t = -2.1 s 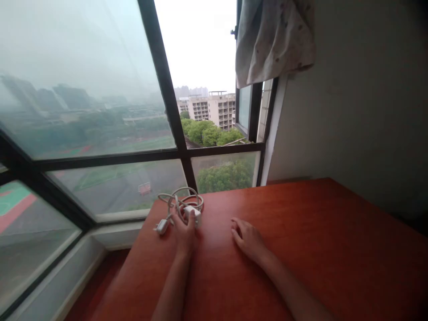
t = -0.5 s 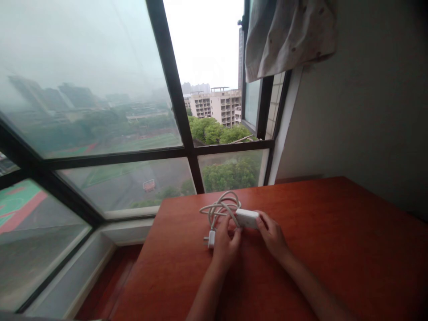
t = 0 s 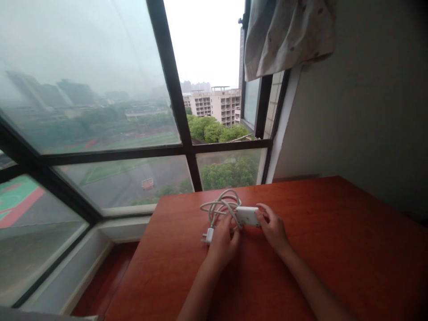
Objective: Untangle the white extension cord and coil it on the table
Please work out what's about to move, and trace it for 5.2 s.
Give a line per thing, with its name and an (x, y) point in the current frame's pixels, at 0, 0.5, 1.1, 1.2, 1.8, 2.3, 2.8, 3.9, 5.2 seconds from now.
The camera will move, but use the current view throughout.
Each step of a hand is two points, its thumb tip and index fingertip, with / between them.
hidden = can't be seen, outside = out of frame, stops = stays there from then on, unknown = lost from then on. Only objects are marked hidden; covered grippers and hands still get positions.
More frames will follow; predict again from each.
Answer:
white extension cord: (229, 210) (231, 214) (232, 217) (231, 217) (230, 217) (232, 210) (234, 214) (239, 215) (245, 214)
left hand: (237, 229)/(239, 212) (201, 211)/(201, 207) (214, 219)/(211, 215) (214, 219)/(212, 215) (211, 221)/(206, 227) (234, 228)/(238, 219) (236, 237)/(241, 216) (242, 236)/(244, 213) (239, 222)/(238, 224)
right hand: (258, 211)/(256, 206) (259, 209)/(255, 207) (262, 209)/(259, 206) (262, 209)/(261, 204) (240, 226)/(251, 205) (251, 225)/(252, 204) (252, 221)/(246, 210) (251, 233)/(248, 213) unknown

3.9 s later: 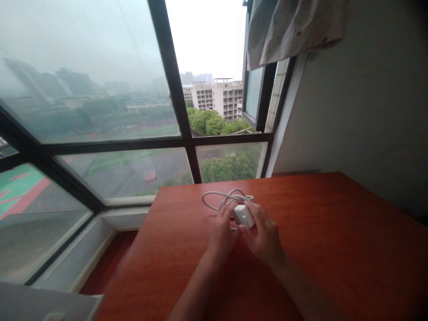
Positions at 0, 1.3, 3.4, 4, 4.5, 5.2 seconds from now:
white extension cord: (236, 207) (242, 206) (230, 216) (234, 222) (235, 224) (230, 229)
left hand: (238, 227)/(241, 205) (236, 214)/(235, 216) (189, 212)/(189, 199) (199, 211)/(204, 200) (234, 226)/(235, 221) (224, 233)/(218, 235)

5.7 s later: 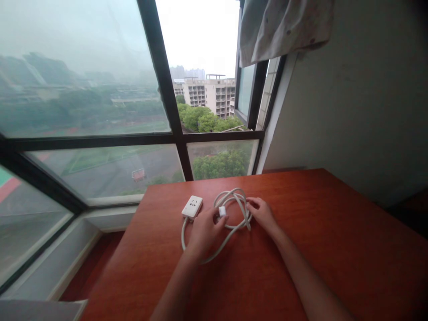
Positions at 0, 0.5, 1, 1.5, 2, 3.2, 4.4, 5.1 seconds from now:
white extension cord: (224, 221) (226, 222) (226, 223) (229, 228) (228, 228) (222, 227) (216, 221) (215, 220)
left hand: (225, 217)/(222, 220) (224, 218)/(227, 208) (224, 219)/(227, 209) (217, 212)/(219, 211) (220, 216)/(221, 198) (217, 207)/(220, 205) (209, 204)/(206, 192) unknown
right hand: (248, 205)/(245, 201) (252, 205)/(247, 203) (250, 203)/(249, 200) (248, 201)/(247, 207) (251, 200)/(250, 206) (249, 200)/(247, 201) (261, 206)/(256, 195) (256, 205)/(252, 196)

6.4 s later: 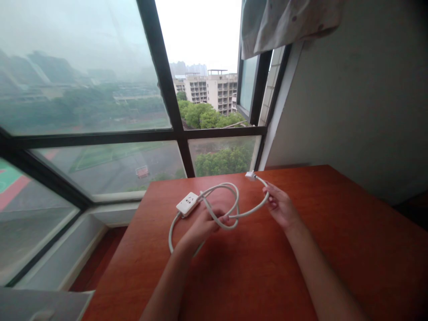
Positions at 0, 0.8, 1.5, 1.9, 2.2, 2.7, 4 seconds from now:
left hand: (230, 219)/(229, 225) (219, 203)/(220, 203) (235, 213)/(236, 212) (236, 216)/(235, 213) (235, 214)/(235, 208) (231, 208)/(230, 200) (227, 208)/(225, 196)
right hand: (266, 189)/(264, 185) (254, 199)/(261, 194) (235, 213)/(242, 209) (246, 200)/(239, 199) (241, 207)/(239, 207) (234, 225)/(226, 217) (233, 216)/(232, 212)

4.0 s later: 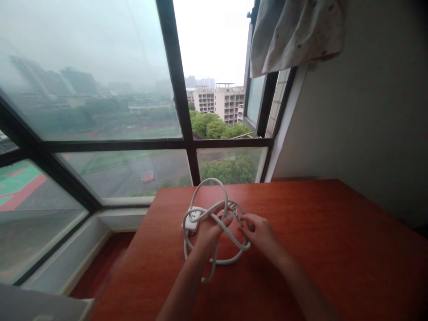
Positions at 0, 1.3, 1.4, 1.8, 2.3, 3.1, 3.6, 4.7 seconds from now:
white extension cord: (218, 223) (219, 224) (218, 222) (230, 218) (237, 223) (236, 223) (238, 222) (229, 230)
left hand: (234, 219)/(232, 207) (233, 216)/(233, 206) (232, 215)/(232, 209) (245, 229)/(247, 231) (220, 219)/(219, 227) (215, 255)/(217, 257) (223, 268)/(226, 270) (213, 239)/(216, 239)
right hand: (240, 228)/(238, 223) (244, 223)/(236, 217) (248, 219)/(243, 216) (272, 210)/(268, 204) (277, 213)/(274, 210) (277, 214)/(272, 211) (271, 208)/(266, 205) (257, 211)/(253, 206)

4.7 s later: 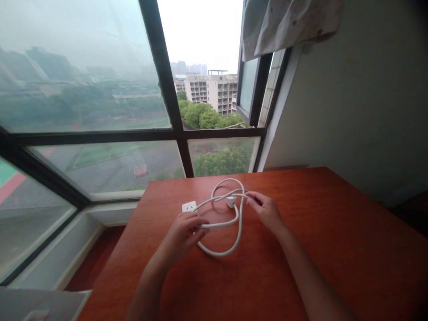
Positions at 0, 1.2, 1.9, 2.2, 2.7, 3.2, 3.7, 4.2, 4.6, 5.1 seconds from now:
white extension cord: (221, 219) (217, 217) (217, 217) (216, 212) (219, 210) (219, 211) stops
left hand: (205, 229)/(208, 229) (185, 216)/(187, 208) (223, 241)/(222, 237) (208, 220)/(210, 216) (207, 198)/(207, 197) (219, 204)/(216, 201) (219, 207)/(216, 206) (216, 204)/(217, 195) (209, 208)/(213, 205) (220, 213)/(218, 215)
right hand: (249, 200)/(245, 195) (245, 203)/(245, 202) (244, 204)/(240, 200) (247, 206)/(242, 203) (249, 212)/(244, 207) (239, 209)/(237, 207) (241, 210)/(239, 210) (243, 206)/(241, 205) stops

